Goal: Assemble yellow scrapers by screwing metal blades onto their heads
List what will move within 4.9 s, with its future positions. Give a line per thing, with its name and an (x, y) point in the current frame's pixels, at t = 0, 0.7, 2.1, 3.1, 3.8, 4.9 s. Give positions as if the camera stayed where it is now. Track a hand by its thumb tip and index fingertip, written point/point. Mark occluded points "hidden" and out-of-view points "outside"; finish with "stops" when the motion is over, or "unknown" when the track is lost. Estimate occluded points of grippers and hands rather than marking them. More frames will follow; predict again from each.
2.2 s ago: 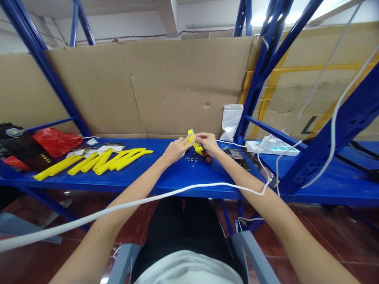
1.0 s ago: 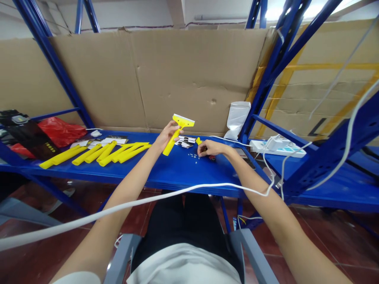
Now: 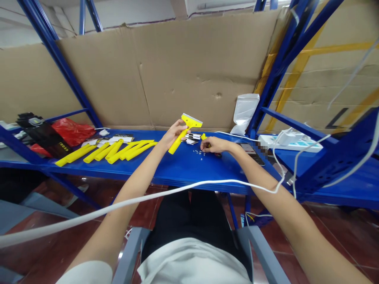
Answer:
yellow scraper with metal blade: (184, 132) (186, 134) (188, 139) (189, 139) (186, 133) (184, 132)
left hand: (188, 128)/(184, 123) (190, 130)/(187, 125) (194, 135)/(192, 132) (194, 135)/(191, 131) (189, 129)/(186, 125) (187, 126)/(183, 123)
right hand: (202, 153)/(202, 151) (203, 151)/(202, 150) (199, 135)/(199, 136) (197, 137)/(202, 135) (197, 131)/(201, 133) (204, 149)/(204, 149)

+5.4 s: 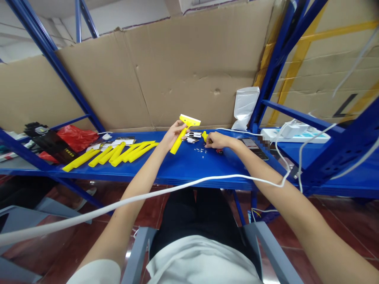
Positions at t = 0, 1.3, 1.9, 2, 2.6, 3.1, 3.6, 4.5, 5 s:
yellow scraper with metal blade: (184, 132) (185, 133) (186, 133) (186, 133) (187, 135) (188, 135) (190, 141) stops
left hand: (187, 126)/(184, 123) (189, 127)/(186, 125) (191, 128)/(186, 126) (191, 128)/(186, 126) (191, 129)/(188, 127) (192, 131)/(189, 128) (196, 137)/(194, 133) (198, 138)/(195, 135) (198, 139)/(196, 135)
right hand: (202, 150)/(209, 147) (206, 149)/(206, 147) (206, 147)/(204, 147) (206, 145)/(203, 146) (204, 133)/(201, 132) (205, 127)/(203, 128) (204, 127)/(200, 127) (196, 135)/(199, 134) (196, 135)/(198, 134)

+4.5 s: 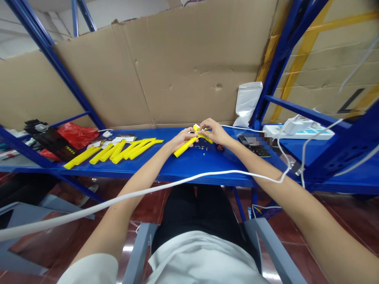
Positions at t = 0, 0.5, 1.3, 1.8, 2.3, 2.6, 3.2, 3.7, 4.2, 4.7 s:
yellow scraper with metal blade: (191, 140) (192, 140) (192, 140) (192, 140) (192, 140) (192, 140) (192, 140) (193, 139) (187, 132) (182, 127)
left hand: (199, 135)/(196, 132) (199, 135)/(197, 132) (200, 136)/(198, 132) (200, 136)/(198, 131) (200, 136)/(197, 132) (200, 136)/(197, 132) (200, 135)/(196, 131) (200, 136)/(197, 132) (193, 126)/(188, 123) (186, 121)/(179, 118)
right hand: (197, 132)/(199, 131) (197, 132)/(199, 131) (196, 132)/(198, 131) (196, 133)/(199, 130) (196, 133)/(200, 130) (196, 133)/(199, 131) (196, 132)/(202, 127) (197, 132)/(200, 128) (205, 126)/(214, 128) (213, 139)/(220, 141)

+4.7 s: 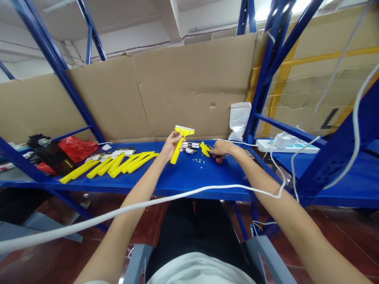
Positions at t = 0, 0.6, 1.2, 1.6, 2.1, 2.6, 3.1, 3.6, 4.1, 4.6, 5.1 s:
yellow scraper with metal blade: (181, 141) (180, 143) (178, 143) (176, 142) (174, 142) (175, 143) (178, 146) (181, 153) stops
red and black screwdriver: (218, 157) (211, 131) (218, 121) (204, 132) (199, 136) (200, 134) (206, 134) (205, 136) (200, 132) (205, 134) (204, 133)
left hand: (184, 136)/(178, 133) (186, 140)/(179, 134) (183, 137)/(176, 134) (181, 136)/(172, 133) (181, 134)/(172, 132) (181, 136)/(172, 133) (184, 140)/(177, 137) (189, 150)/(187, 146) stops
right hand: (210, 152)/(216, 155) (209, 133)/(211, 132) (214, 124)/(219, 118) (201, 138)/(205, 129) (197, 141)/(200, 134) (198, 139)/(201, 133) (200, 132)/(210, 126) (199, 137)/(204, 130) (194, 131)/(200, 121) (203, 128)/(210, 119) (200, 129)/(207, 120)

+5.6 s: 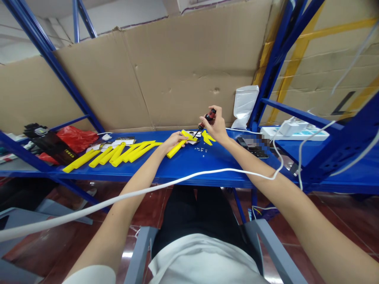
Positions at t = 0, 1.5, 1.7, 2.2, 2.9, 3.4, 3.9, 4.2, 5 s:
right hand: (201, 118)/(207, 107) (198, 124)/(204, 104) stops

